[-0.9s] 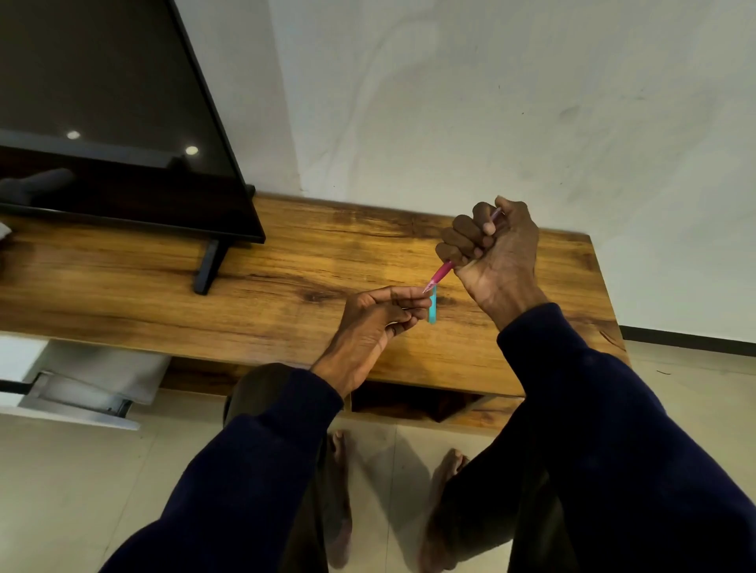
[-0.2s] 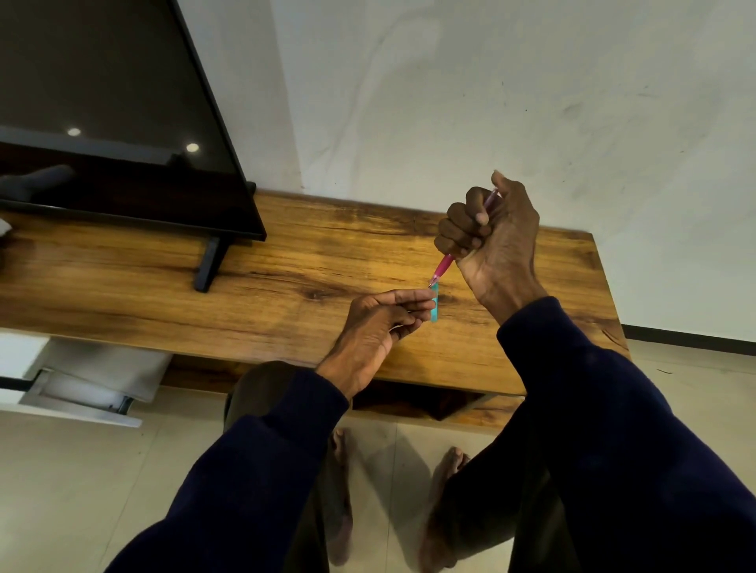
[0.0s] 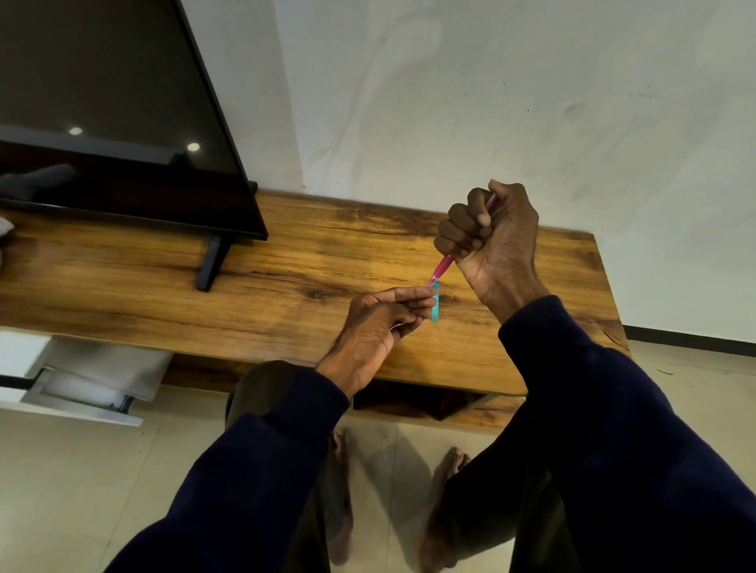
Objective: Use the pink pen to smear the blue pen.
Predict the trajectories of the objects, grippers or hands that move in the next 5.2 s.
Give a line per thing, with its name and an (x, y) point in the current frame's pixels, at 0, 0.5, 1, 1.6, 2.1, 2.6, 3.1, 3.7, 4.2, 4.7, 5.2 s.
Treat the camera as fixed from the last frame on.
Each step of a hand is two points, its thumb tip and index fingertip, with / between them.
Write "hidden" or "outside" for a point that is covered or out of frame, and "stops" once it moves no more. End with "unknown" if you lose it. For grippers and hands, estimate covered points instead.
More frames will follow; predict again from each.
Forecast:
pink pen: (464, 240) (466, 240) (468, 239) (469, 240) (458, 242) (450, 250) (444, 251) (456, 251) (457, 252) (448, 245) (421, 260)
left hand: (410, 319)/(428, 296) (410, 317)/(429, 293) (412, 316)/(431, 291) (416, 314)/(432, 291) (417, 298)/(427, 292) (420, 295)/(428, 291) (423, 302)/(429, 302) (396, 277)/(426, 303) (394, 277)/(426, 302) (395, 280)/(422, 299) (417, 288)/(409, 281)
right hand: (485, 187)/(485, 223) (488, 188)/(490, 225) (491, 187)/(492, 222) (490, 192)/(494, 218) (482, 180)/(472, 219) (472, 189)/(456, 240) (473, 186)/(452, 251) (482, 195)/(473, 248) (483, 196)/(476, 245) (474, 197)/(445, 230) (420, 239)/(404, 243)

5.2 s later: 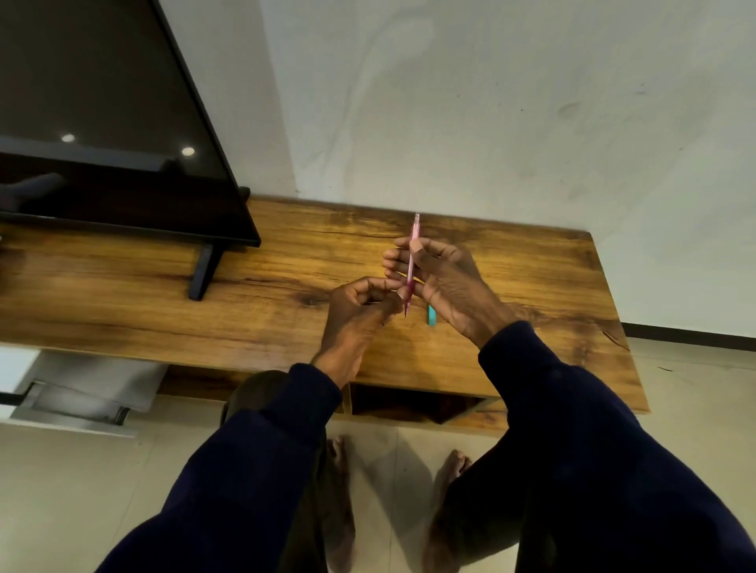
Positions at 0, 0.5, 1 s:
pink pen: (411, 265) (387, 292) (390, 294)
short turquoise blue pen: (432, 308) (431, 302) (430, 292)
left hand: (407, 293)/(400, 286) (388, 306)/(383, 300) (396, 311)/(389, 302)
right hand: (409, 244)/(394, 248) (428, 317)/(429, 283) (426, 316)/(431, 278)

